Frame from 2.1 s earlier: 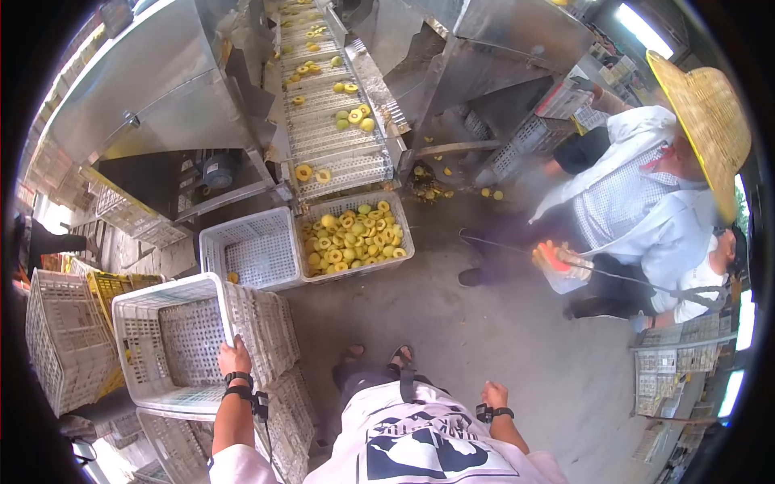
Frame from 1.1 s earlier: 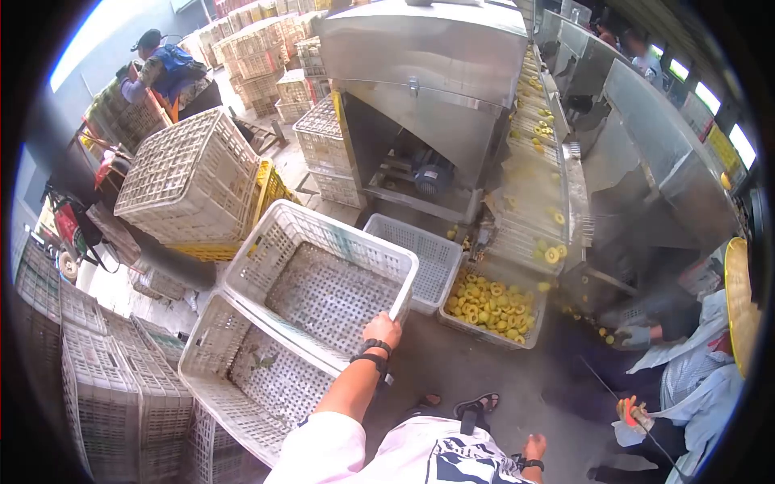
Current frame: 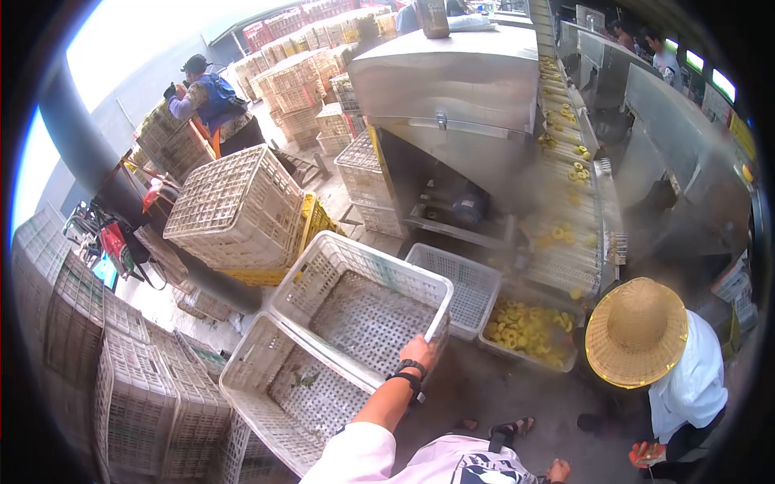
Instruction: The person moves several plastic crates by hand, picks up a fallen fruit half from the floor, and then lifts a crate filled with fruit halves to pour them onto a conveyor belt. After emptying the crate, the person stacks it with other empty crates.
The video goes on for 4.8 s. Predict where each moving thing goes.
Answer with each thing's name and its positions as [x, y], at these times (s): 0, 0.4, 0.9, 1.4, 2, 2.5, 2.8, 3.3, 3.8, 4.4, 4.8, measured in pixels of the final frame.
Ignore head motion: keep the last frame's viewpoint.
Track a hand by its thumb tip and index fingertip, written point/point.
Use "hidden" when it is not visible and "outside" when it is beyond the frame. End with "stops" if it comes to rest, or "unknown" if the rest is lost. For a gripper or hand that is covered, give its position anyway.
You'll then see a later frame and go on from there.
right hand: [556, 458]/[557, 459] [552, 467]/[547, 472] [551, 473]/[547, 477] [549, 475]/[544, 478] [545, 483]/outside [547, 483]/outside outside [546, 483]/outside [547, 475]/[543, 478] [547, 472]/[548, 476] [549, 473]/[550, 476]

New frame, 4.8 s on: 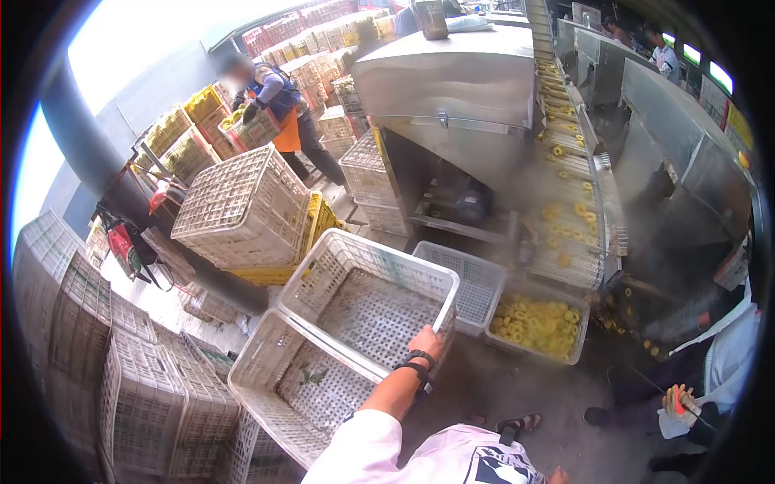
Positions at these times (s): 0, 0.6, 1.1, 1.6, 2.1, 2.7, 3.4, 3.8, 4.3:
right hand: [559, 464]/[560, 468] [559, 470]/[553, 475] [555, 470]/[549, 474] [556, 469]/[551, 474] [553, 473]/[549, 478] [552, 472]/[547, 477] [553, 470]/[547, 475] [553, 471]/[548, 474] [547, 475]/[541, 481]

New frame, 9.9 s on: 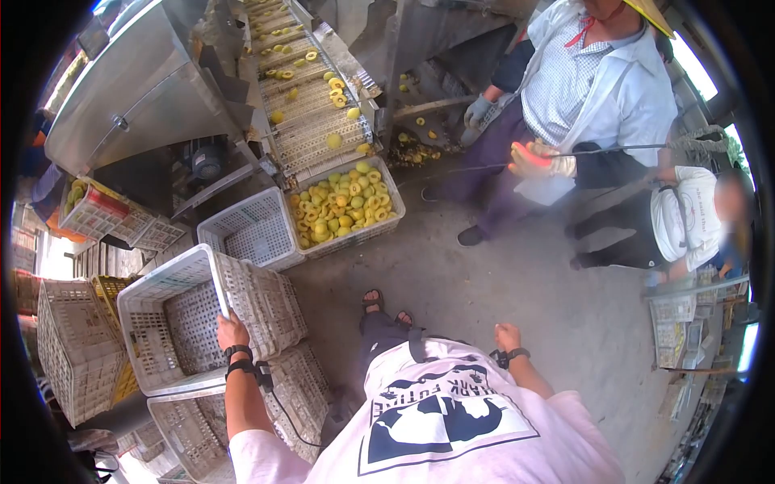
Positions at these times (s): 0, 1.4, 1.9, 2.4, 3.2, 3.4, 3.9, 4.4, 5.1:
left hand: [230, 309]/[226, 319] [231, 310]/[225, 319] [232, 311]/[227, 319] [231, 306]/[213, 298] [272, 229]/[266, 235] [276, 228]/[271, 233] [294, 228]/[283, 229] [290, 213]/[289, 218] [289, 220]/[287, 221]
right hand: [497, 326]/[497, 329] [493, 316]/[493, 323] [483, 305]/[483, 312] [424, 249]/[427, 255] [415, 235]/[418, 244] [411, 230]/[417, 236] [392, 267]/[402, 258] [396, 258]/[405, 251] [394, 261]/[396, 254]

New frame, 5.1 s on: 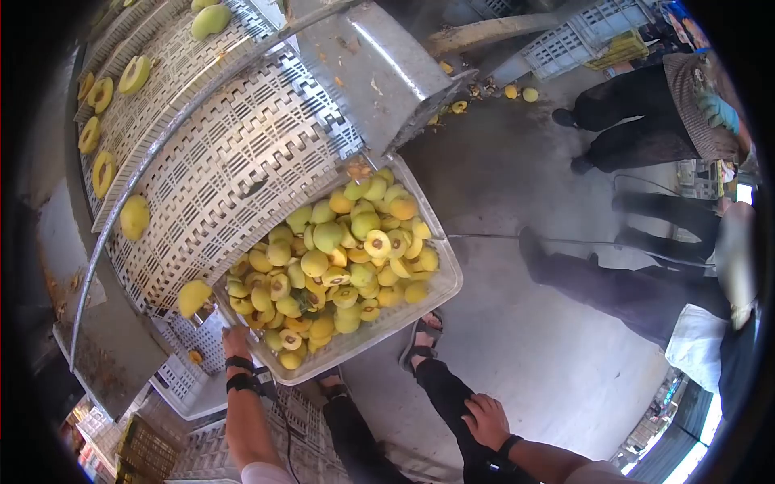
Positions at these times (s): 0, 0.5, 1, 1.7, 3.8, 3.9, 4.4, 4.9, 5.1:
pale blue-white perforated plastic crate: [206, 361] [192, 334] [181, 331] [183, 331] [145, 328] stops
left hand: [244, 329]/[241, 326] [252, 317]/[250, 310] [230, 290]/[227, 288] [227, 289]/[227, 287] unknown
right hand: [467, 417]/[469, 403] [372, 440]/[373, 429] [322, 461]/[322, 450] [316, 463]/[316, 453] outside outside outside outside unknown

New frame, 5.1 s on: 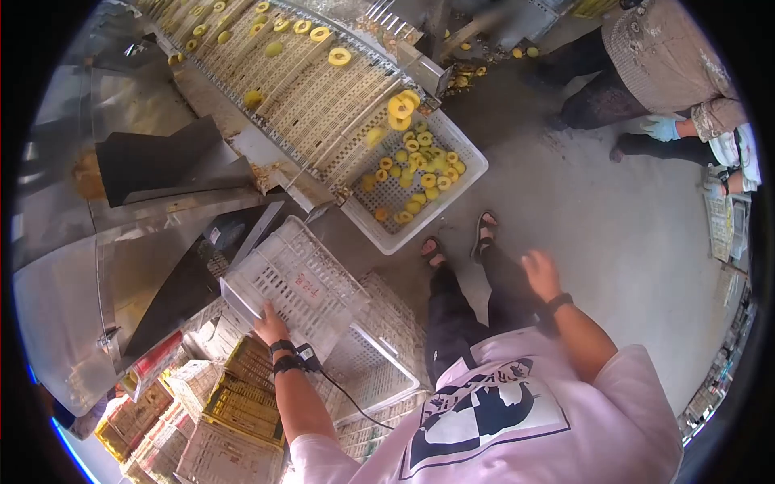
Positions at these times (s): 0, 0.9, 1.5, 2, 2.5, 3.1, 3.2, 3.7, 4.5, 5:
white plastic crate with red lettering: [294, 290] [308, 252] [318, 275] stops
left hand: [266, 303]/[267, 308] [346, 212]/[331, 215] [415, 365]/[413, 361] [508, 445]/[508, 437] [532, 463]/[533, 456] [560, 457]/[563, 451] [559, 460]/[562, 457] outside outside outside
right hand: [526, 260]/[530, 253] [522, 267]/[530, 259] [561, 248]/[562, 240] [526, 265]/[525, 250] [506, 321]/[501, 309] [495, 431]/[490, 420] [493, 438]/[488, 427] [504, 434]/[498, 426] outside/[511, 480] outside/[496, 483]

